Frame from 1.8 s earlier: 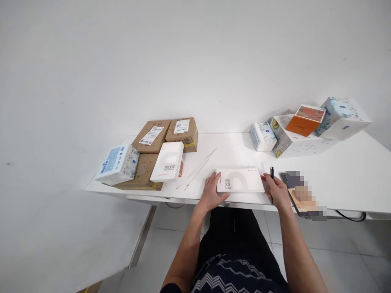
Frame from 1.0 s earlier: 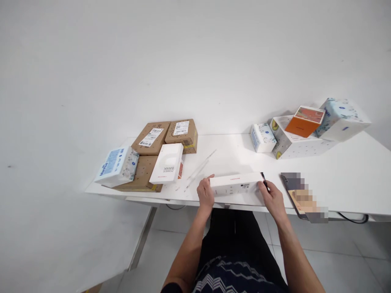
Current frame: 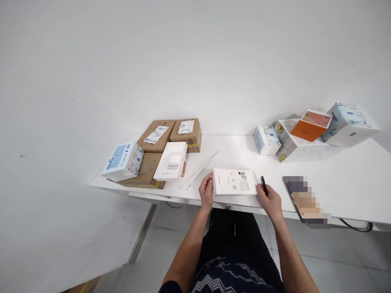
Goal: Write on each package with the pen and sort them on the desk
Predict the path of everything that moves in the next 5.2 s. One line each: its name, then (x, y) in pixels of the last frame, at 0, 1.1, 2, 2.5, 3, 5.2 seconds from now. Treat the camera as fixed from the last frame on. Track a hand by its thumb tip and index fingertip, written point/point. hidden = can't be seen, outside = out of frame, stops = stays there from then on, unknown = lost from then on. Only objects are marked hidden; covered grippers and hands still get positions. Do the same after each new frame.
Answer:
white power bank box: (235, 181) (241, 181) (243, 183) (243, 182) (245, 183) hidden
black pen: (265, 186) (315, 190) (280, 177) (275, 176) (281, 167) (266, 180)
smartphone in clear case: (304, 199) (304, 199) (304, 199) (304, 199) (304, 199) (250, 219)
left hand: (211, 179)/(212, 174) (235, 185)/(228, 170) (233, 178)/(234, 172) stops
right hand: (257, 186)/(257, 188) (319, 184)/(296, 181) (258, 170)/(252, 177) (254, 171)/(250, 178) (271, 166)/(269, 174) (264, 201)/(230, 203)

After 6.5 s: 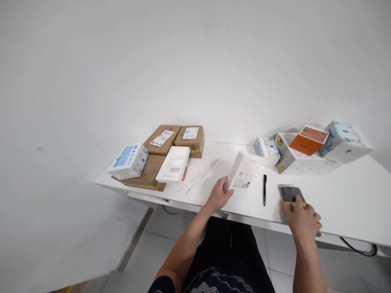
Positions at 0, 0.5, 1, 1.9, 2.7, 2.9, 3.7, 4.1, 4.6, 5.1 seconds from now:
white power bank box: (242, 173) (255, 149) stops
blue floral tissue pack: (129, 161) (129, 161) (129, 161) (129, 157) (237, 187) (238, 186) (240, 193) (238, 197) (239, 196) (238, 190)
left hand: (231, 191)/(229, 178) (257, 161)/(251, 151) (239, 173)/(237, 165) (125, 163)/(113, 161) (242, 203)/(238, 191) (252, 206)/(240, 190) (229, 202)/(221, 182) (222, 189)/(221, 181) (227, 211)/(221, 183) (216, 183)/(220, 177)
right hand: (287, 200)/(298, 197) (275, 201)/(280, 195) (257, 207)/(255, 204) (239, 207)/(236, 207) (261, 190)/(266, 187) (259, 189)/(260, 186) (263, 193)/(265, 195) (263, 195)/(264, 194) stops

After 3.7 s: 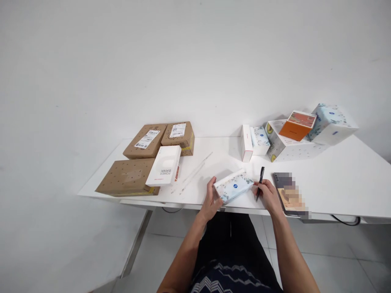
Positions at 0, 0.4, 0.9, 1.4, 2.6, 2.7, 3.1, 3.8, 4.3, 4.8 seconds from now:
black pen: (260, 182) (259, 182) (257, 184) (257, 185) (245, 172) (242, 175) (240, 175) (241, 175) (258, 178) (257, 182)
left hand: (223, 198)/(214, 178) (215, 186)/(215, 176) (223, 206)/(215, 179) (209, 180)/(213, 173) (219, 190)/(222, 184) stops
right hand: (256, 183)/(259, 185) (257, 186)/(258, 185) (255, 186)/(256, 187) (255, 185)/(256, 186) (234, 172)/(234, 177) (232, 174)/(232, 179) (230, 175)/(230, 179) (230, 175)/(231, 179) (256, 182)/(260, 184) (276, 187)/(289, 184)

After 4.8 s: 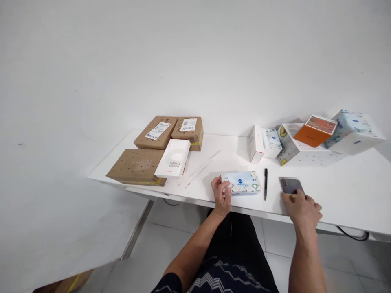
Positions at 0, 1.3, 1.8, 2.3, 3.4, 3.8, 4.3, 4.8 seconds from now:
smartphone in clear case: (297, 198) (239, 203) (250, 203) hidden (298, 202) stops
blue floral tissue pack: (240, 182) hidden hidden (226, 171) (247, 141) stops
white power bank box: (173, 158) (173, 158) (173, 158) (173, 158) (176, 155) (220, 171) (243, 181) (238, 180)
right hand: (284, 192)/(298, 191) (246, 192)/(226, 188) (259, 192)/(240, 186) unknown

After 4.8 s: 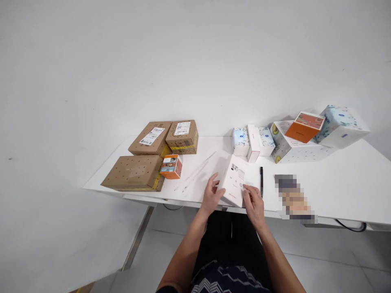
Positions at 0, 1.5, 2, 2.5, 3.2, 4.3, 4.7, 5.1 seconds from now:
black pen: (261, 181) (261, 181) (261, 181) (261, 181) (261, 181) (262, 181) (272, 192) (244, 192)
white power bank box: (233, 180) (227, 184) (223, 183) (221, 179) (223, 182) (228, 182) stops
left hand: (224, 189)/(219, 174) (203, 184)/(207, 176) (203, 183)/(196, 171) (204, 181)/(204, 174) (205, 183)/(207, 176) (206, 183)/(208, 178) (210, 184)/(211, 179) (210, 184)/(211, 178)
right hand: (246, 192)/(243, 186) (243, 190)/(247, 179) (243, 189)/(244, 183) (244, 189)/(243, 185) (245, 189)/(244, 187) (259, 188)/(264, 194) (257, 181)/(261, 185) (232, 185)/(232, 189)

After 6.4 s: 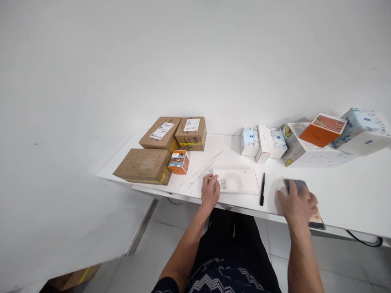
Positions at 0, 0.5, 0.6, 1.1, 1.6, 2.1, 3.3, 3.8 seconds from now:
smartphone in clear case: (302, 203) (297, 201) (294, 201) (236, 217) (241, 206) (241, 205) (297, 208) (297, 208)
white power bank box: (236, 181) (236, 181) (235, 181) (236, 179) (235, 179) (235, 178) (235, 181) (230, 170)
left hand: (216, 182)/(218, 176) (216, 182)/(218, 176) (216, 182)/(218, 176) (216, 181)/(218, 176) (217, 182)/(218, 176) (217, 182)/(218, 176) (217, 181)/(215, 173) (200, 172)/(203, 167)
right hand: (281, 188)/(291, 182) (291, 196)/(301, 191) (295, 196)/(294, 190) (241, 204)/(223, 203) (248, 196)/(231, 194) (249, 196)/(232, 192) (245, 195)/(250, 185) (241, 186)/(242, 177)

